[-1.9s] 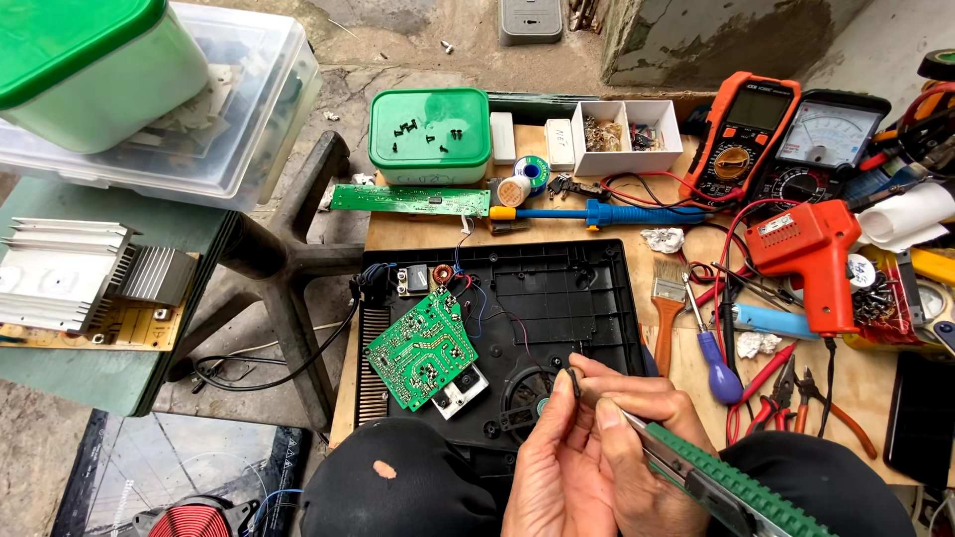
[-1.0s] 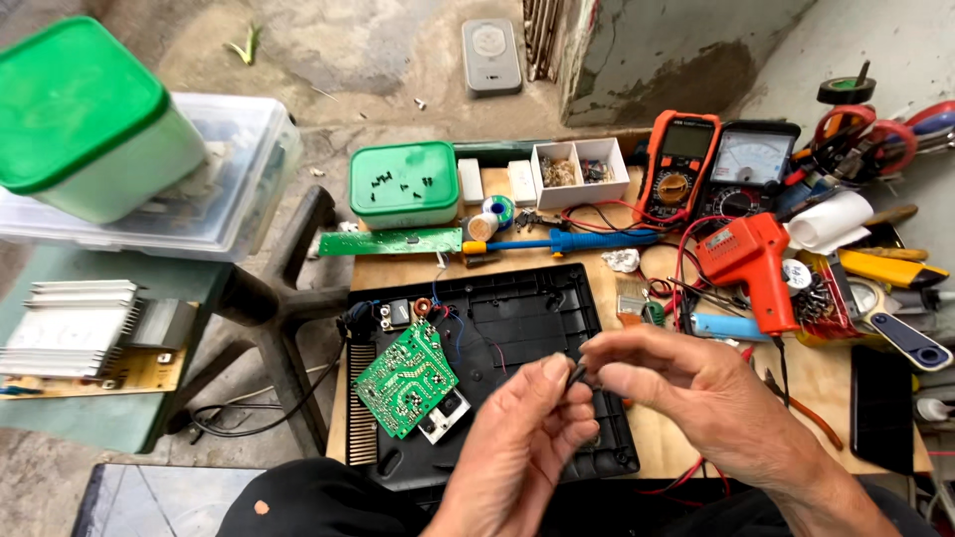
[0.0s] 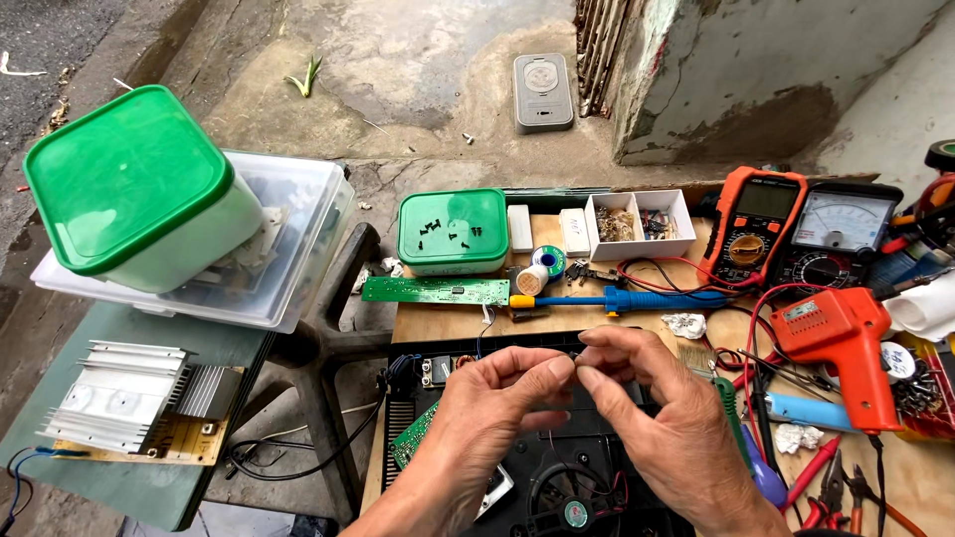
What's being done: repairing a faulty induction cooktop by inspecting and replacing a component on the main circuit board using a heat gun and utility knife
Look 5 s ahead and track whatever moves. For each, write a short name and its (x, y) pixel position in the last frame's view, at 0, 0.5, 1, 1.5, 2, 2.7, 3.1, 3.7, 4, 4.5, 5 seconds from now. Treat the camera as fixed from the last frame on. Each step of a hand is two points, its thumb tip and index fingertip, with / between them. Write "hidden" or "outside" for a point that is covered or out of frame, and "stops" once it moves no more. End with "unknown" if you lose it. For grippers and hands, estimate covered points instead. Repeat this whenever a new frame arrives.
small electronic component with metal leads: (575, 359) (579, 358) (580, 369) (580, 382) (580, 379) (583, 374) (585, 370) (600, 371) (598, 372) (600, 378) (609, 382)
small black insulating sleeve: (575, 359) (579, 358) (580, 369) (580, 382) (580, 379) (583, 374) (585, 370) (600, 371) (598, 372) (600, 378) (609, 382)
left hand: (569, 361)/(570, 360) (575, 367)/(578, 367) (574, 371)/(584, 383) (571, 382)/(585, 395) (575, 382)/(581, 394) (575, 383)/(582, 391) (580, 381)/(585, 385) (590, 378)/(596, 375) (591, 381)/(597, 381) (586, 390)/(595, 384) (601, 383)/(605, 386)
right hand: (579, 390)/(579, 353) (586, 390)/(587, 353) (596, 397)/(582, 361) (593, 404)/(581, 373) (594, 398)/(578, 369) (591, 390)/(582, 367) (596, 385)/(595, 379) (608, 383)/(603, 380) (606, 392)/(604, 391) (608, 394)/(606, 396) (616, 389)/(607, 386)

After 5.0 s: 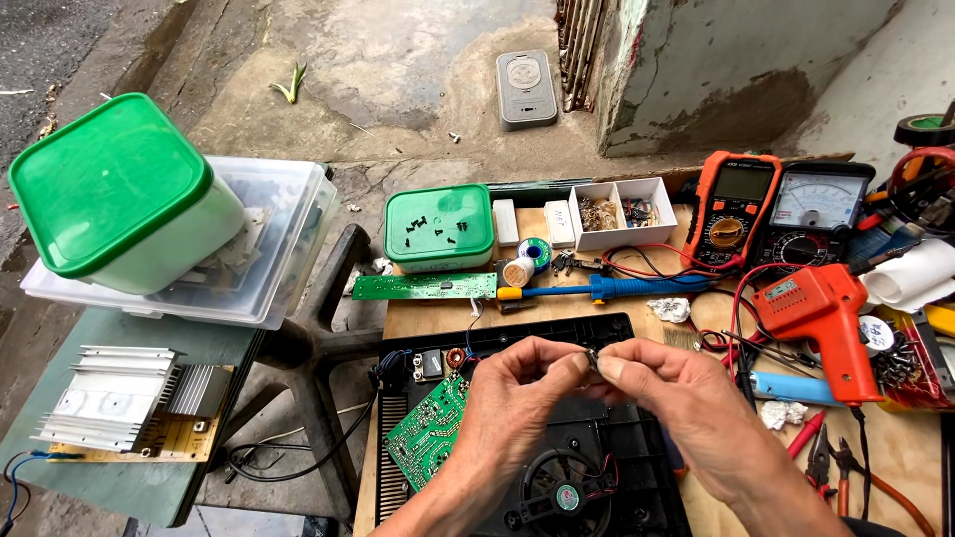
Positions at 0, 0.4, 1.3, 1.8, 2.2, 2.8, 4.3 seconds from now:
left hand: (584, 360)/(588, 363) (593, 359)/(597, 364) (595, 369)/(600, 370) (599, 362)/(605, 365) (592, 368)/(599, 370) (595, 360)/(594, 349) (608, 374)/(616, 365)
right hand: (600, 367)/(591, 365) (607, 360)/(597, 362) (611, 367)/(602, 356) (615, 368)/(610, 356) (612, 372)/(612, 356) (604, 362)/(598, 346) (618, 371)/(612, 350)

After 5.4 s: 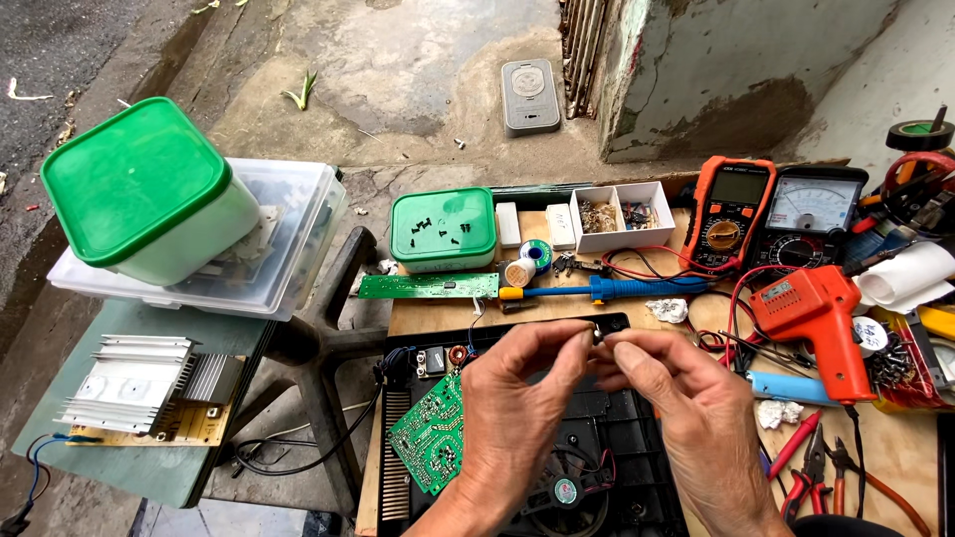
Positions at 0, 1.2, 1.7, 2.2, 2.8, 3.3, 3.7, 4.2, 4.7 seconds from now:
small electronic component with metal leads: (598, 336) (611, 347) (607, 346) (604, 351) (604, 355) (604, 357) (624, 349) (610, 357) (626, 352)
small black insulating sleeve: (597, 334) (608, 345) (604, 345) (603, 350) (601, 353) (601, 357) (604, 357) (607, 356) (620, 355)
left hand: (594, 353)/(598, 339) (600, 360)/(602, 356) (603, 363)/(604, 360) (601, 367)/(600, 365) (590, 363)/(588, 368) (586, 360)/(587, 360) (622, 372)/(607, 351) (602, 366)/(610, 359) (622, 368)/(623, 354)
right hand: (614, 357)/(603, 340) (627, 351)/(607, 331) (617, 364)/(609, 341) (618, 370)/(608, 350) (616, 375)/(605, 353) (627, 360)/(616, 353) (630, 362)/(628, 353) (619, 373)/(618, 366) (634, 368)/(637, 356)

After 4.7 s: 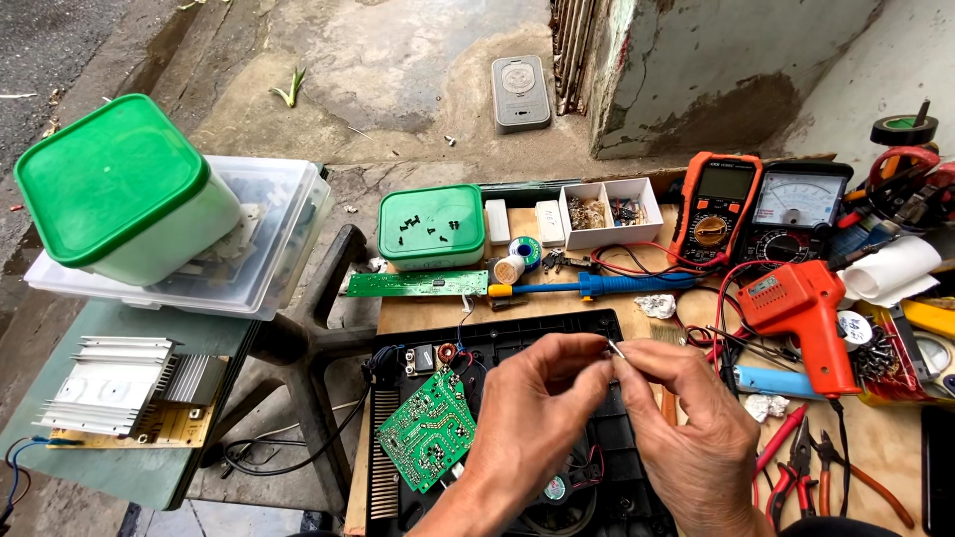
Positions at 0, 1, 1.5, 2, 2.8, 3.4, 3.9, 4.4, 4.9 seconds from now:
small electronic component with metal leads: (615, 349) (610, 351) (611, 364) (665, 344) (647, 340) (634, 349) (608, 357) (636, 368) (642, 365)
small black insulating sleeve: (609, 352) (605, 358) (604, 361) (523, 302) hidden hidden hidden hidden hidden
left hand: (610, 364)/(612, 350) (605, 372)/(589, 373) (579, 371)/(573, 371) (508, 308)/(500, 326) (502, 295)/(508, 304) (388, 300)/(389, 310) (588, 358)/(606, 344) (621, 376)/(619, 362) (640, 375)/(638, 371)
right hand: (622, 365)/(626, 353) (619, 379)/(603, 373) (624, 382)/(611, 383) (662, 358)/(644, 361) (657, 358)/(643, 359) (646, 364)/(628, 363) (609, 380)/(596, 373) (635, 377)/(613, 386) (649, 378)/(631, 384)

